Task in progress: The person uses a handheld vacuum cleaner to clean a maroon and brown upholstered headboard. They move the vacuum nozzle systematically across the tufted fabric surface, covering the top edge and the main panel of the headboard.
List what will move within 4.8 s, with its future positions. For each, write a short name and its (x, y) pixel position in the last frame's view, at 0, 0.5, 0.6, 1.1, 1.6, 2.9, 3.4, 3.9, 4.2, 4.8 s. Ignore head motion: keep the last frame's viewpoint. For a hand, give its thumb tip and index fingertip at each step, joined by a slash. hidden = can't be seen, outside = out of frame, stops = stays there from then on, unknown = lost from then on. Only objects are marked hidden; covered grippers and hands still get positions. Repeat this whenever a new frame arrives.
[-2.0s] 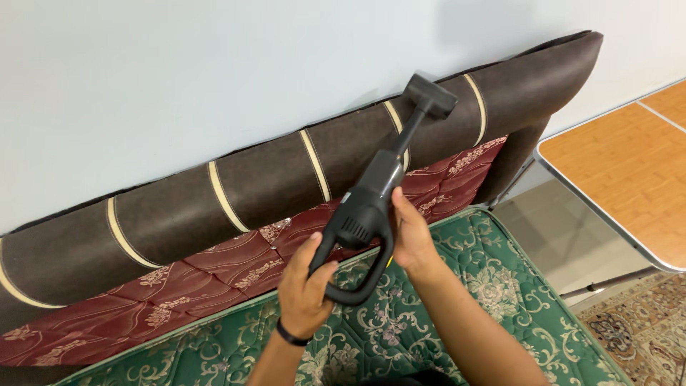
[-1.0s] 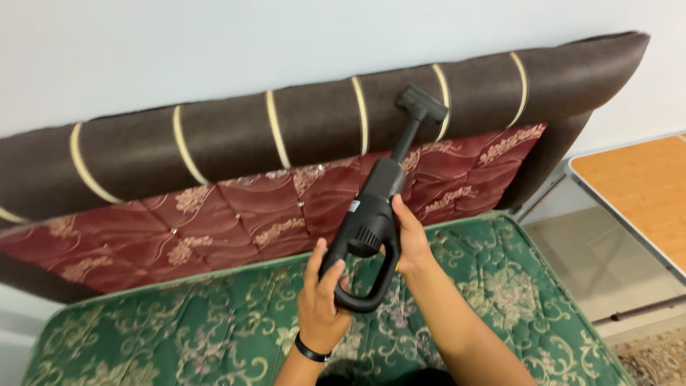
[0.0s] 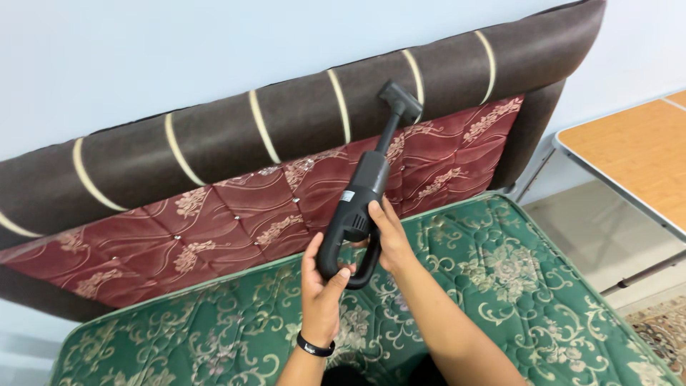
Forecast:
black handheld vacuum cleaner: (363, 193) (440, 148) (454, 140) (445, 151) (362, 207) (339, 228) (375, 196) (420, 166) (447, 143) (388, 126)
left hand: (348, 270)/(322, 236) (426, 221)/(403, 187) (438, 210)/(415, 176) (422, 219)/(403, 187) (345, 282)/(326, 250) (318, 297)/(305, 271) (349, 255)/(338, 230) (389, 220)/(378, 195) (412, 201)/(401, 174) (327, 161)/(334, 144)
right hand: (375, 204)/(367, 195) (453, 157)/(441, 159) (466, 148)/(452, 151) (456, 160)/(442, 154) (375, 218)/(362, 213) (333, 240)/(334, 227) (368, 207)/(372, 194) (415, 177)/(417, 172) (444, 156)/(442, 157) (411, 127)/(399, 129)

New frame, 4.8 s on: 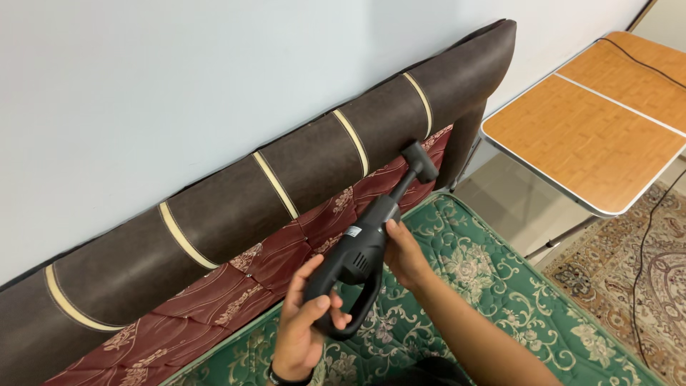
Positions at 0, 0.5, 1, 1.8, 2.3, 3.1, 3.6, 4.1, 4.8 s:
black handheld vacuum cleaner: (370, 227) (400, 206) (428, 167) (480, 119) (469, 97) (383, 156) (417, 123) (465, 87) (428, 105)
left hand: (326, 298)/(319, 260) (357, 267)/(353, 232) (403, 232)/(389, 199) (461, 172)/(443, 152) (431, 138)/(421, 125) (308, 196)/(318, 175) (372, 160)/(361, 141) (436, 113)/(420, 101) (382, 140)/(372, 126)
right hand: (391, 221)/(375, 216) (421, 195)/(402, 192) (452, 155)/(426, 153) (479, 150)/(491, 128) (488, 121)/(488, 99) (407, 164)/(406, 117) (439, 124)/(435, 84) (468, 93)/(475, 52) (451, 107)/(449, 65)

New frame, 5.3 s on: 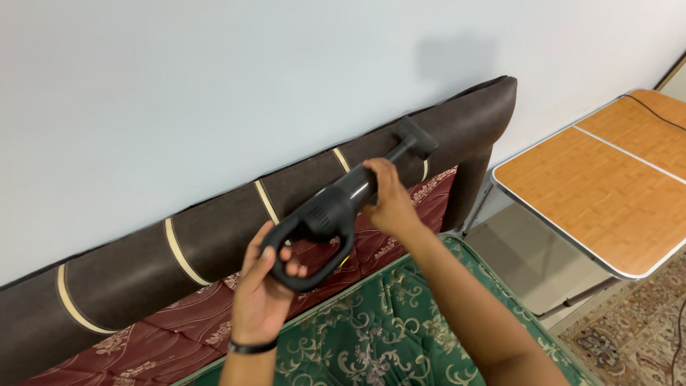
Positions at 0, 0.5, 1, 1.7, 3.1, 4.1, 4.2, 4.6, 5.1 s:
black handheld vacuum cleaner: (340, 200) (351, 230) (403, 213) (467, 188) (393, 235) (329, 282) (336, 277) (381, 249) (420, 223)
left hand: (268, 252)/(270, 225) (303, 312)/(290, 272) (362, 277)/(351, 242) (442, 240)/(432, 207) (375, 294)/(364, 269) (309, 352)/(299, 336) (315, 343)/(306, 327) (364, 301)/(352, 284) (406, 267)/(394, 252)
right hand: (367, 207)/(367, 163) (371, 245)/(386, 193) (417, 229)/(439, 192) (463, 184)/(471, 179) (388, 237)/(402, 227) (318, 293)/(337, 267) (325, 287)/(345, 264) (375, 251)/(387, 239) (420, 221)/(425, 217)

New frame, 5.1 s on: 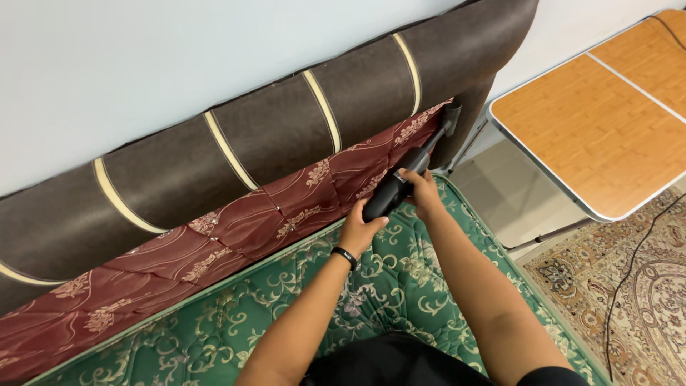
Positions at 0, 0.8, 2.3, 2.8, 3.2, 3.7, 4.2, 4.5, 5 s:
black handheld vacuum cleaner: (404, 174) (310, 252) (409, 192) (339, 236) (320, 262) (362, 225) (417, 192) (409, 190) (353, 220)
left hand: (386, 220)/(375, 203) (295, 319)/(287, 308) (402, 236)/(390, 231) (334, 290)/(323, 288) (314, 318)/(302, 315) (352, 272)/(340, 269) (414, 228)/(403, 215) (402, 229)/(391, 216) (343, 260)/(331, 250)
right hand: (404, 172)/(410, 167) (305, 261)/(320, 238) (396, 213)/(400, 210) (324, 267)/(333, 259) (306, 297)/(313, 287) (347, 250)/(348, 244) (413, 206)/(413, 208) (403, 206)/(399, 211) (342, 239)/(340, 243)

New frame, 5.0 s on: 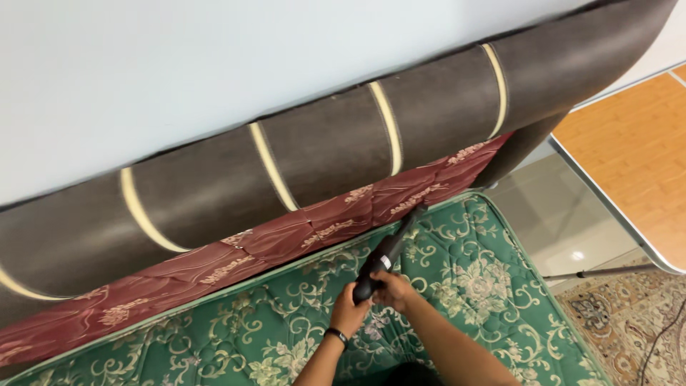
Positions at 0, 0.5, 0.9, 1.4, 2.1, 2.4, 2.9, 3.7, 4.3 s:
black handheld vacuum cleaner: (386, 253) (329, 283) (290, 304) (275, 316) (317, 305) (260, 334) (294, 307) (264, 347) (264, 358)
left hand: (371, 299)/(359, 284) (309, 330)/(298, 315) (266, 355)/(257, 343) (252, 379)/(239, 370) (292, 357)/(279, 346) outside (257, 371)/(248, 355) outside outside
right hand: (372, 273)/(369, 275) (314, 304)/(322, 301) (270, 334)/(282, 326) (258, 363)/(285, 328) (301, 347)/(320, 310) outside/(279, 339) (285, 359)/(314, 311) outside/(285, 347) outside/(293, 375)

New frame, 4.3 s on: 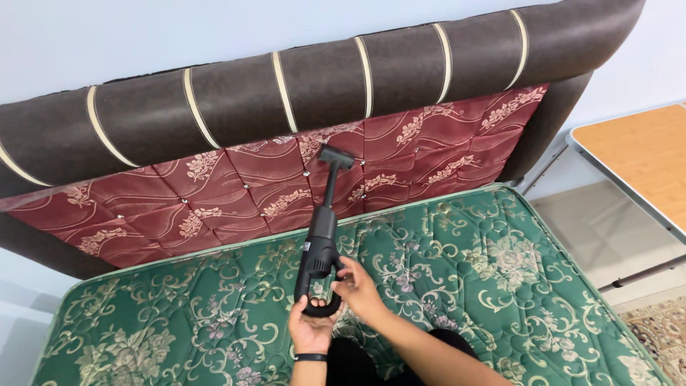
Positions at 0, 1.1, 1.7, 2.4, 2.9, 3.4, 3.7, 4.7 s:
black handheld vacuum cleaner: (320, 236) (387, 215) (382, 203) (318, 192) (407, 186) (446, 187) (394, 194) (357, 208)
left hand: (303, 299)/(308, 296) (385, 215)/(394, 214) (383, 204)/(390, 202) (308, 194)/(315, 191) (399, 184)/(402, 186) (438, 186)/(447, 188) (387, 194)/(396, 195) (350, 208)/(362, 211)
right hand: (333, 287)/(342, 258) (417, 247)/(418, 233) (420, 231)/(420, 213) (358, 207)/(359, 180) (454, 195)/(457, 180) (501, 201)/(499, 185) (448, 214)/(446, 192) (411, 223)/(410, 204)

